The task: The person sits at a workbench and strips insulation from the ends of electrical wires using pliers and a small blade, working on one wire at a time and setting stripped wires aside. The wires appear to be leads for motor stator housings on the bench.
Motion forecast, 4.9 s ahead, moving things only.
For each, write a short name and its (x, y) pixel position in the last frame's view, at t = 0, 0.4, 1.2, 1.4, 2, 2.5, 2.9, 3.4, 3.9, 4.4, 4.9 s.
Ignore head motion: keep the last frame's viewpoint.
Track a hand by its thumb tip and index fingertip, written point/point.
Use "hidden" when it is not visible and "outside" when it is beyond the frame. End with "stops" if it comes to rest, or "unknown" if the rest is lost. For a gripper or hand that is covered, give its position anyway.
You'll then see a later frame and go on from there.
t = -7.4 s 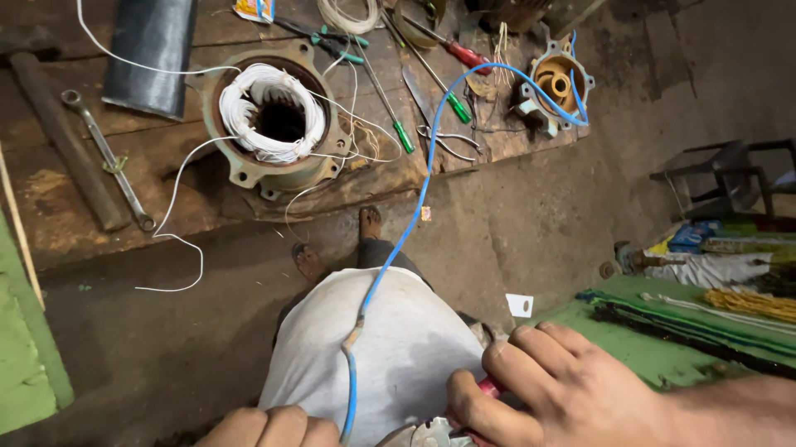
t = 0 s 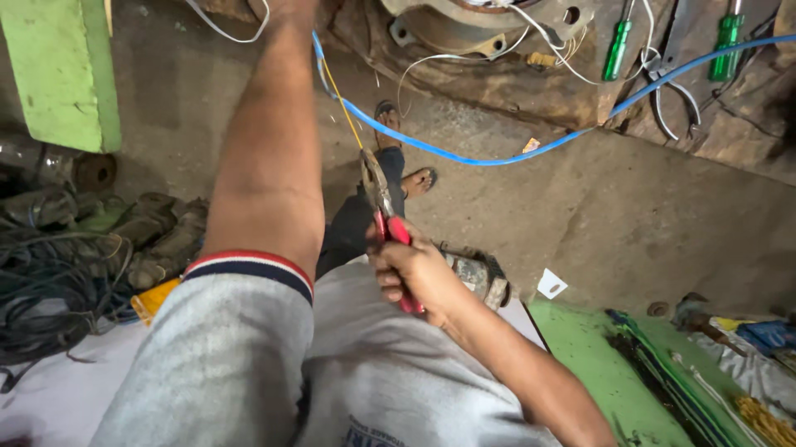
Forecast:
blue three-core cable: hidden hidden (774, 99) outside outside outside outside outside (739, 119) (708, 103) (699, 96)
red-handled pliers: (387, 221) (443, 229) (594, 190) (623, 166) (693, 139) (707, 159) (691, 170) (666, 175) (604, 196) (557, 196) (559, 196)
right hand: (381, 252)/(374, 232) (436, 266)/(436, 236) (579, 234)/(581, 225) (628, 219)/(643, 213) (751, 211)/(783, 219) (767, 238)/outside (731, 244)/(757, 251) (683, 242)/(689, 238) (586, 248)/(593, 240) (536, 257)/(572, 252) (528, 232)/(560, 226)

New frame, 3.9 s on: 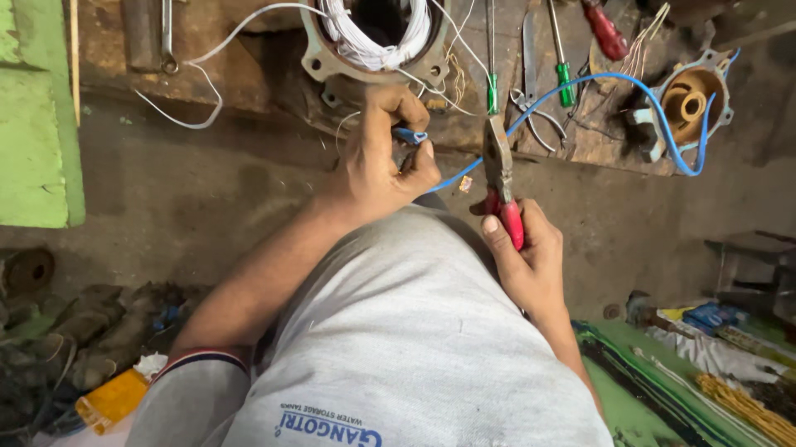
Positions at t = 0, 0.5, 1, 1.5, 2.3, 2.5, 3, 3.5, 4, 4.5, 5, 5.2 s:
blue three-core cable: (525, 115) (505, 109) (497, 106) (495, 108) (541, 103) (570, 86) (581, 91) (622, 85) (707, 68) (724, 72) (690, 88) (690, 93)
red-handled pliers: (502, 192) (469, 197) (471, 197) (501, 239) (511, 198) (497, 124) (501, 15) stops
bare metal side cutters: (537, 120) (537, 120) (537, 120) (537, 120) (537, 120) (537, 120) (537, 109) (549, 136) (569, 128) (564, 137) (551, 148) (557, 142)
left hand: (432, 143)/(413, 109) (419, 129)/(396, 115) (418, 128)/(399, 111) outside (383, 139)/(379, 115) (420, 148)/(422, 138) (464, 102)/(450, 83) (529, 71)/(513, 87) (618, 108)/(597, 103) (635, 137)/(586, 141) (611, 156)/(583, 156) (606, 162)/(591, 154)
right hand: (486, 218)/(491, 215) (450, 227)/(474, 221) (440, 209)/(460, 202) (485, 254)/(503, 247) (514, 198)/(505, 199) (508, 113)/(497, 120) (560, 115)/(574, 104) (571, 135)/(576, 133) (602, 157)/(594, 137) (605, 150)/(620, 129) (576, 160)/(584, 141) (594, 149)/(607, 136)

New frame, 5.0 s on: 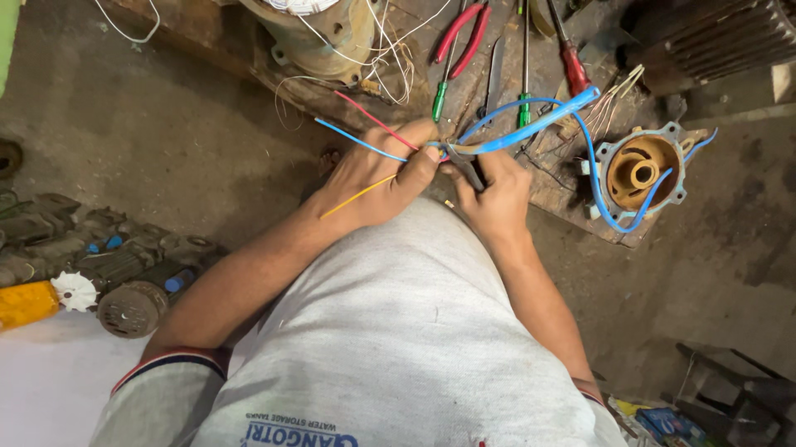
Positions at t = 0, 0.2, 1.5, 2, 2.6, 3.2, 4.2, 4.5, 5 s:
blue three-core cable: (529, 102) (529, 107) (539, 101) (529, 98) (549, 102) (516, 100) (531, 102) (532, 110) (535, 125)
bare metal side cutters: (468, 169) (477, 166) (468, 173) (546, 136) (477, 177) (485, 185) (454, 200) (576, 178) (577, 161)
left hand: (437, 152)/(425, 152) (435, 160)/(432, 151) (450, 173)/(456, 145) (446, 180)/(436, 170) (439, 209)/(421, 190) (439, 212)/(427, 195) (439, 141)/(444, 121) (450, 167)/(465, 142) (452, 168)/(449, 148)
right hand: (450, 169)/(460, 152) (474, 166)/(485, 153) (442, 191)/(451, 165) (527, 153)/(525, 131) (508, 161)/(485, 111) (492, 178)/(501, 155) (443, 210)/(447, 187) (508, 196)/(512, 185) (512, 186)/(507, 180)

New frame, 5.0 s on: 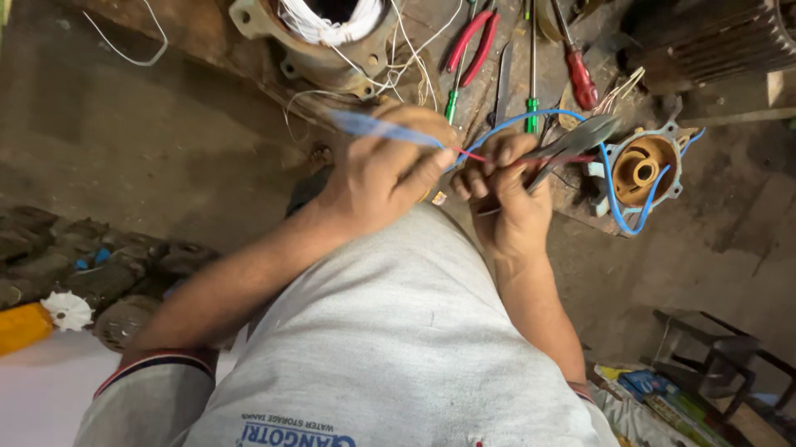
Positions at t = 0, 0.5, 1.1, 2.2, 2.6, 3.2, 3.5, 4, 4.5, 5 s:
blue three-core cable: (529, 114) (502, 119) (473, 128) (469, 129) (471, 129) (472, 128) (470, 130) (451, 123) (446, 124) (463, 129)
bare metal side cutters: (566, 147) (473, 187) (397, 179) (391, 178) (395, 168) (401, 191) (478, 171) (396, 174) (388, 171) (396, 186)
left hand: (448, 160)/(445, 140) (342, 79)/(358, 42) (360, 159)/(364, 144) (366, 155)/(368, 154) (368, 151)/(369, 139) (373, 180)/(348, 173) (391, 146)/(341, 156) (364, 162)/(349, 155) (349, 149)/(354, 146) (371, 173)/(351, 163)
right hand: (507, 175)/(501, 169) (450, 197)/(444, 173) (382, 189)/(399, 136) (377, 184)/(394, 158) (385, 177)/(400, 152) (385, 221)/(384, 182) (401, 206)/(434, 166) (380, 190)/(394, 151) (381, 188)/(395, 148) (373, 197)/(384, 167)

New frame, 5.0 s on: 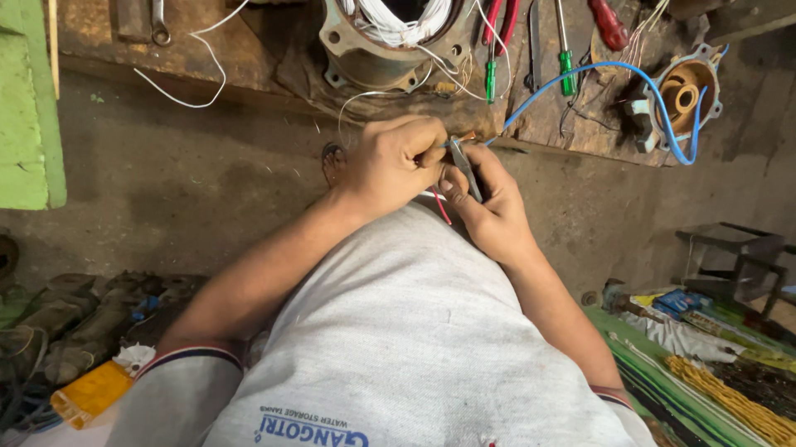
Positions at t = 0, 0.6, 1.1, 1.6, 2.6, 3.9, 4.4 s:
bare metal side cutters: (464, 168) (476, 143) (460, 182) (473, 183) (485, 158) (467, 147) (473, 157)
left hand: (442, 161)/(425, 155) (446, 137)/(415, 145) (432, 117)/(437, 118) (434, 132)/(453, 89) (428, 111)/(434, 110) (434, 129)/(439, 127) (435, 141)/(431, 134)
right hand: (442, 184)/(448, 152) (461, 163)/(462, 132) (430, 194)/(441, 178) (447, 195)/(443, 192) (472, 175)/(471, 141) (446, 159)/(456, 150) (448, 157)/(457, 159)

